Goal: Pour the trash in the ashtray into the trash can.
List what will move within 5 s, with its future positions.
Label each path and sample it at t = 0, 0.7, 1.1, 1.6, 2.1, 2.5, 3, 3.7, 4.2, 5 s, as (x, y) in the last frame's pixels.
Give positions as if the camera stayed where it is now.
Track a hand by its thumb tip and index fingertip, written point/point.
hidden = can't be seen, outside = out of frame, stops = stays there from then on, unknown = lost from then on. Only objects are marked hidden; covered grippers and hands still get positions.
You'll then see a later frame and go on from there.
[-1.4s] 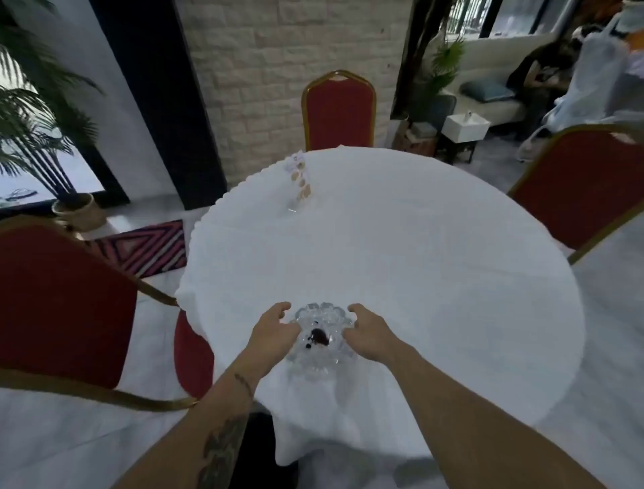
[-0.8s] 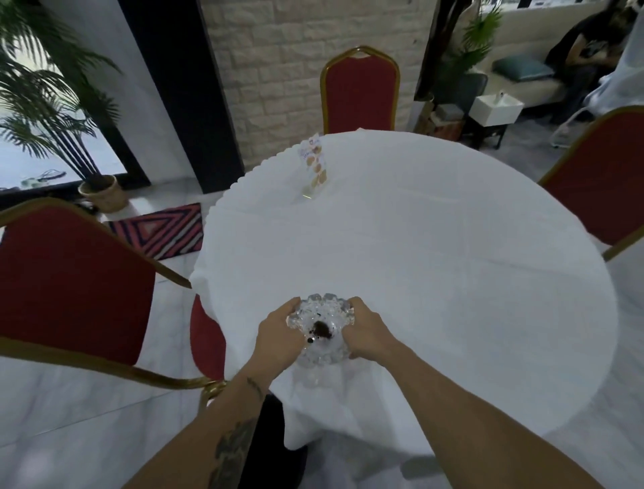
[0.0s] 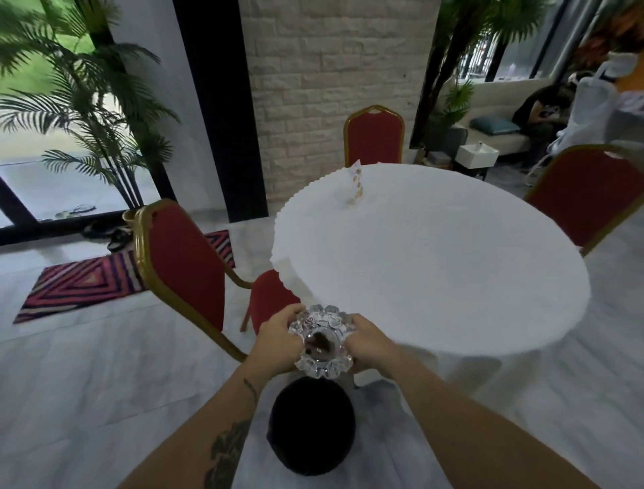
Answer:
clear glass ashtray: (322, 341) (302, 393) (307, 398) (309, 399) (313, 406) (310, 409) (307, 409) (305, 406) (305, 403) (305, 411)
dark brown trash scraps: (319, 343) (301, 394) (306, 398) hidden hidden hidden hidden hidden hidden hidden
left hand: (294, 339)/(306, 308) (294, 392)/(291, 371) (296, 400)/(294, 380) (292, 403)/(298, 392) (304, 411)/(304, 404) (300, 416)/(302, 404) (292, 413)/(301, 399) (286, 407)/(297, 395) stops
right hand: (348, 342)/(337, 327) (315, 396)/(310, 373) (316, 398)/(314, 383) (326, 405)/(317, 392) (328, 413)/(319, 400) (329, 415)/(317, 400) (327, 411)/(313, 401) (321, 409)/(310, 398) (323, 401)/(313, 395) (317, 413)/(310, 397)

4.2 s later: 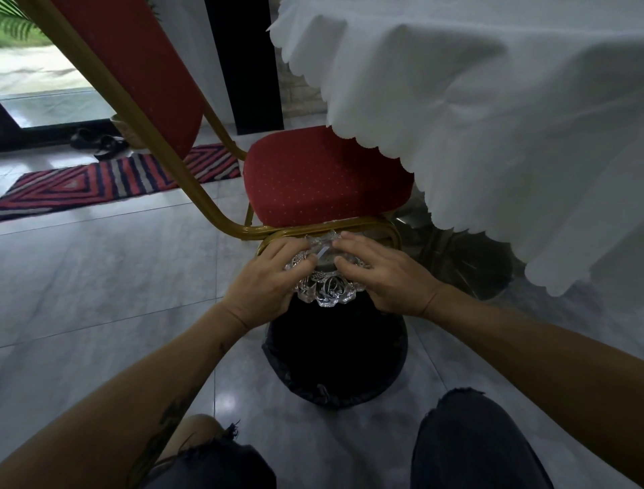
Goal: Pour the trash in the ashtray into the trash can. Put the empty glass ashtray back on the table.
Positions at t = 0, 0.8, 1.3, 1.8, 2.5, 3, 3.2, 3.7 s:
clear glass ashtray: (326, 272) (325, 294) (312, 285) (261, 87) outside outside outside outside
left hand: (291, 273)/(309, 257) (296, 285)/(309, 267) (282, 274)/(289, 259) (182, 69)/(216, 25) unknown
right hand: (361, 271)/(341, 262) (348, 298)/(335, 271) (345, 279)/(335, 249) (322, 82)/(303, 56) outside outside outside outside

